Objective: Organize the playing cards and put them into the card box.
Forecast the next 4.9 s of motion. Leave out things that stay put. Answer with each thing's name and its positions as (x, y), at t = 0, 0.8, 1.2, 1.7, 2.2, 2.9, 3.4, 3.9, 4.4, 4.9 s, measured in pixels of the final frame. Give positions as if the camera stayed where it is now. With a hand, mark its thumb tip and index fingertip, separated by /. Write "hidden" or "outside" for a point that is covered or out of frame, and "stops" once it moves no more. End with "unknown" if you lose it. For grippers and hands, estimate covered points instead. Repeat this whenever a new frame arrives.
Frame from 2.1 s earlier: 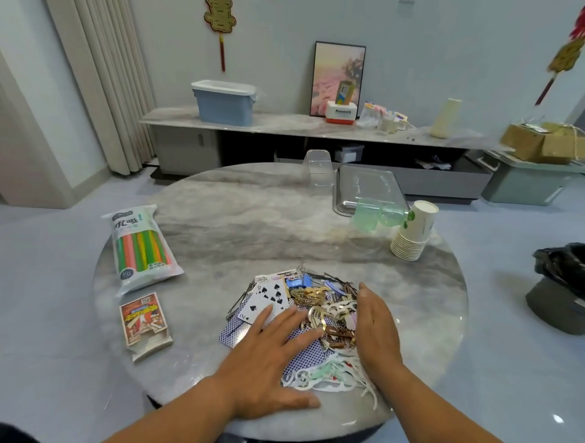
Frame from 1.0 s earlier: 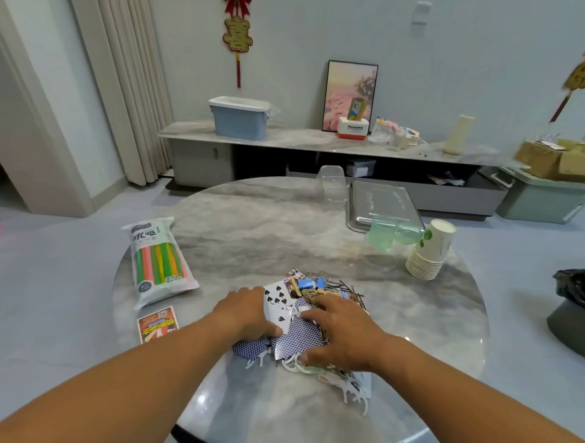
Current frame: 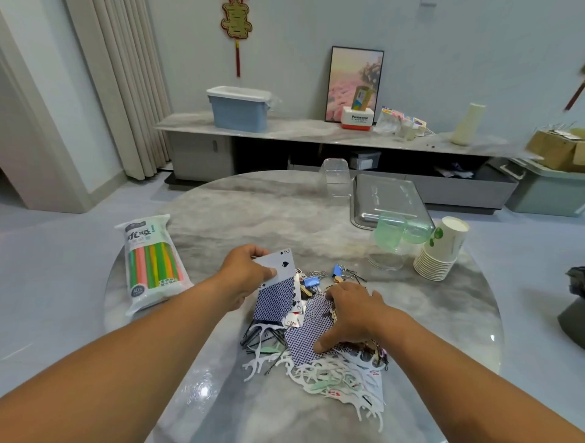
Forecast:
blue-backed playing cards: (288, 306) (293, 296) (307, 288) (339, 268) (353, 273) (302, 270) (276, 295) (287, 295) (287, 263) (335, 251)
left hand: (274, 273)/(270, 260) (273, 272)/(280, 257) (273, 271)/(273, 261) (266, 255)/(262, 250) (271, 272)/(266, 271) (313, 274)/(305, 264) (271, 294)/(271, 295) (287, 296)/(286, 292) (283, 265)/(279, 257) (264, 265)/(264, 257)
right hand: (311, 350)/(326, 300) (327, 314)/(314, 296) (327, 283)/(328, 281) (347, 246)/(351, 257) (363, 248)/(374, 265) (319, 264)/(304, 275) (312, 328)/(320, 294) (310, 330)/(332, 301) (325, 301)/(331, 290) (343, 244)/(340, 242)

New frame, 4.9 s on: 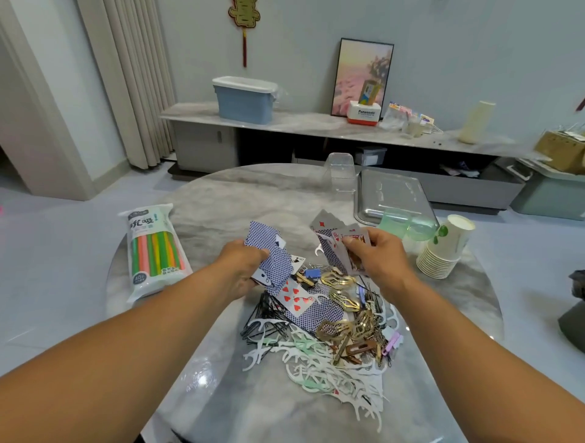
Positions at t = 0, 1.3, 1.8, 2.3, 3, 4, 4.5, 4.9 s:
blue-backed playing cards: (338, 245) (353, 252) (362, 259) (333, 283) (337, 269) (373, 238) (354, 242) (340, 243)
left hand: (266, 257)/(267, 249) (300, 303)/(279, 271) (304, 299)/(288, 274) (311, 306)/(307, 286) (317, 287)/(306, 264) (298, 245)/(296, 235) (298, 247)/(291, 240) (323, 251)/(324, 243)
right hand: (346, 238)/(344, 236) (360, 258)/(364, 253) (354, 259)/(365, 257) (326, 286)/(332, 288) (330, 268)/(336, 270) (371, 244)/(380, 241) (352, 239)/(350, 243) (344, 241)/(337, 237)

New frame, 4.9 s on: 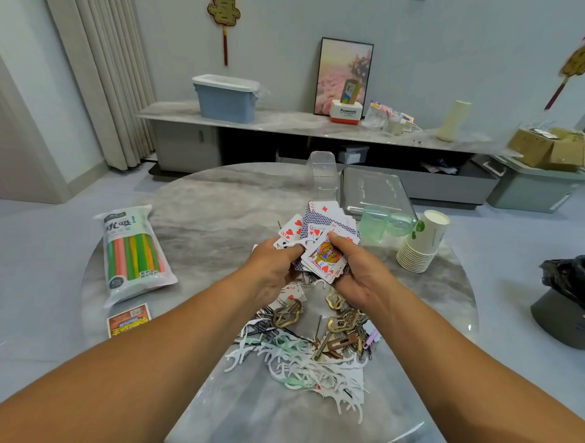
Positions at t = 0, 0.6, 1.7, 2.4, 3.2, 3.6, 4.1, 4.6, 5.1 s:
blue-backed playing cards: (320, 240) (339, 235) (352, 241) (349, 240) (335, 241) (338, 228) (328, 264) (352, 241) (356, 248)
black spades playing card: (270, 254) (270, 254) (270, 254) (270, 254) (270, 254) (274, 254) (278, 253) (281, 259) (281, 253)
red hearts playing card: (291, 294) (291, 294) (289, 293) (297, 299) (299, 258) hidden hidden hidden hidden
left hand: (303, 249)/(304, 241) (294, 248)/(295, 246) (284, 308)/(266, 285) (295, 316)/(280, 284) (297, 259)/(304, 256) (276, 251)/(285, 236) (273, 261)/(272, 239) (272, 273)/(260, 253) (256, 260)/(264, 251)
right hand: (323, 238)/(318, 235) (340, 231)/(349, 226) (347, 249)/(355, 236) (343, 246)/(353, 234) (327, 246)/(325, 244) (337, 242)/(348, 226) (341, 278)/(335, 267) (344, 246)/(356, 237) (348, 252)/(356, 246)

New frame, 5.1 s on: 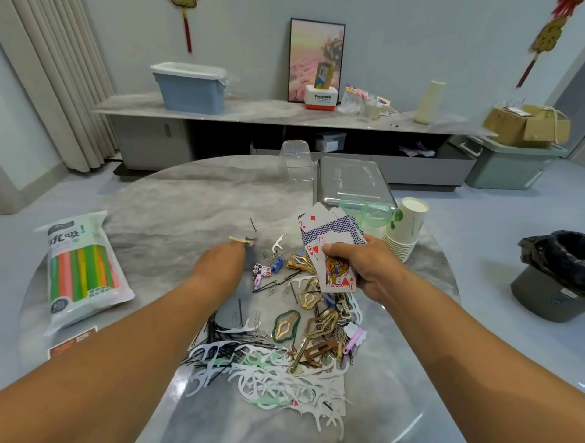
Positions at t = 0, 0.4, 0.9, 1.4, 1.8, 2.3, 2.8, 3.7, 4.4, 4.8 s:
blue-backed playing cards: (331, 245) (311, 230) (279, 225) (181, 256) (218, 286) (246, 334) (213, 292) (260, 297) (270, 330) (265, 306)
pile of white and green floss picks: (276, 380) (276, 380) (276, 380) (241, 390) (250, 338) (258, 375) stops
pile of assorted hair clips: (323, 325) (323, 325) (323, 325) (323, 325) (331, 310) (315, 323) stops
red-suit playing card: (334, 395) (334, 395) (334, 395) (316, 378) (305, 368) (304, 366) (303, 342) (338, 254) hidden hidden
left hand: (225, 264)/(235, 254) (287, 245)/(299, 243) (290, 227)/(288, 220) (196, 255)/(190, 249) (229, 287)/(228, 281) (255, 337)/(254, 332) (225, 293)/(217, 290) (258, 308)/(255, 293) (275, 360)/(270, 326) (268, 326)/(256, 308)
right hand: (322, 251)/(331, 242) (303, 233)/(299, 233) (293, 221)/(284, 226) (266, 439)/(254, 362) (275, 323)/(276, 288) (312, 407)/(313, 356) (315, 348)/(317, 318) (343, 244)/(341, 255) (285, 337)/(297, 330) (278, 324)/(293, 269)

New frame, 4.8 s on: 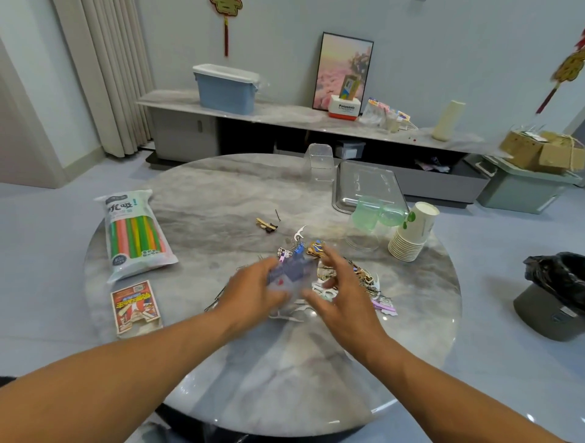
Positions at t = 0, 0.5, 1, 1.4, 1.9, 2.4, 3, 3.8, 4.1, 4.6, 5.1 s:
blue-backed playing cards: (292, 276) (241, 227) (246, 240) (277, 296) (279, 306) (288, 301) (289, 301) (295, 304) (297, 299) (294, 304) (286, 285)
left hand: (294, 293)/(285, 277) (250, 233)/(239, 219) (248, 251)/(242, 235) (273, 309)/(271, 287) (280, 326)/(274, 278) (288, 316)/(281, 288) (290, 321)/(285, 272) (290, 319)/(285, 269) (292, 317)/(293, 278) (292, 320)/(291, 275) (289, 322)/(295, 310)
right hand: (303, 291)/(319, 247) (212, 369)/(195, 336) (251, 297)/(248, 270) (313, 266)/(299, 246) (299, 291)/(287, 283) (275, 285)/(283, 275) (314, 299)/(304, 277) (322, 290)/(304, 301) (276, 292)/(291, 284) (311, 285)/(301, 284) (291, 293)/(290, 275)

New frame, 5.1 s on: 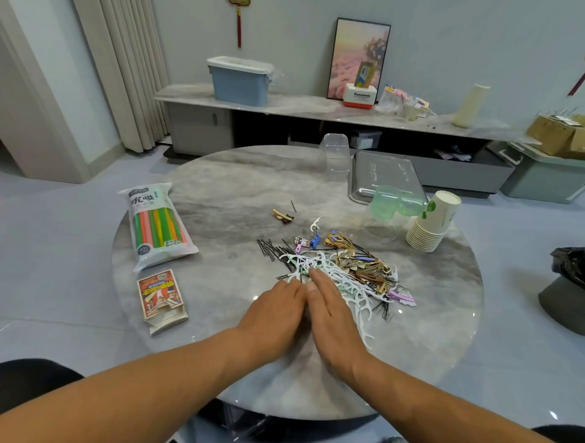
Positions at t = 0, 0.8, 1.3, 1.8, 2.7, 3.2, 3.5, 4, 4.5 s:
blue-backed playing cards: (304, 274) (290, 238) (308, 216) (297, 228) (290, 220) (294, 220) (296, 223) (299, 224) (296, 232)
left hand: (307, 310)/(313, 298) (287, 204)/(315, 226) (310, 212)/(321, 213) (296, 226)/(296, 223) (300, 209)/(297, 207) (286, 204)/(291, 207) (299, 219)/(297, 212) (301, 219)/(306, 214) (304, 237)/(315, 231)
right hand: (309, 282)/(308, 264) (282, 264)/(282, 248) (325, 217)/(322, 222) (347, 219)/(348, 218) (302, 225)/(298, 223) (310, 220)/(307, 222) (307, 225)/(301, 225) (301, 226)/(294, 228) (306, 228)/(307, 233)

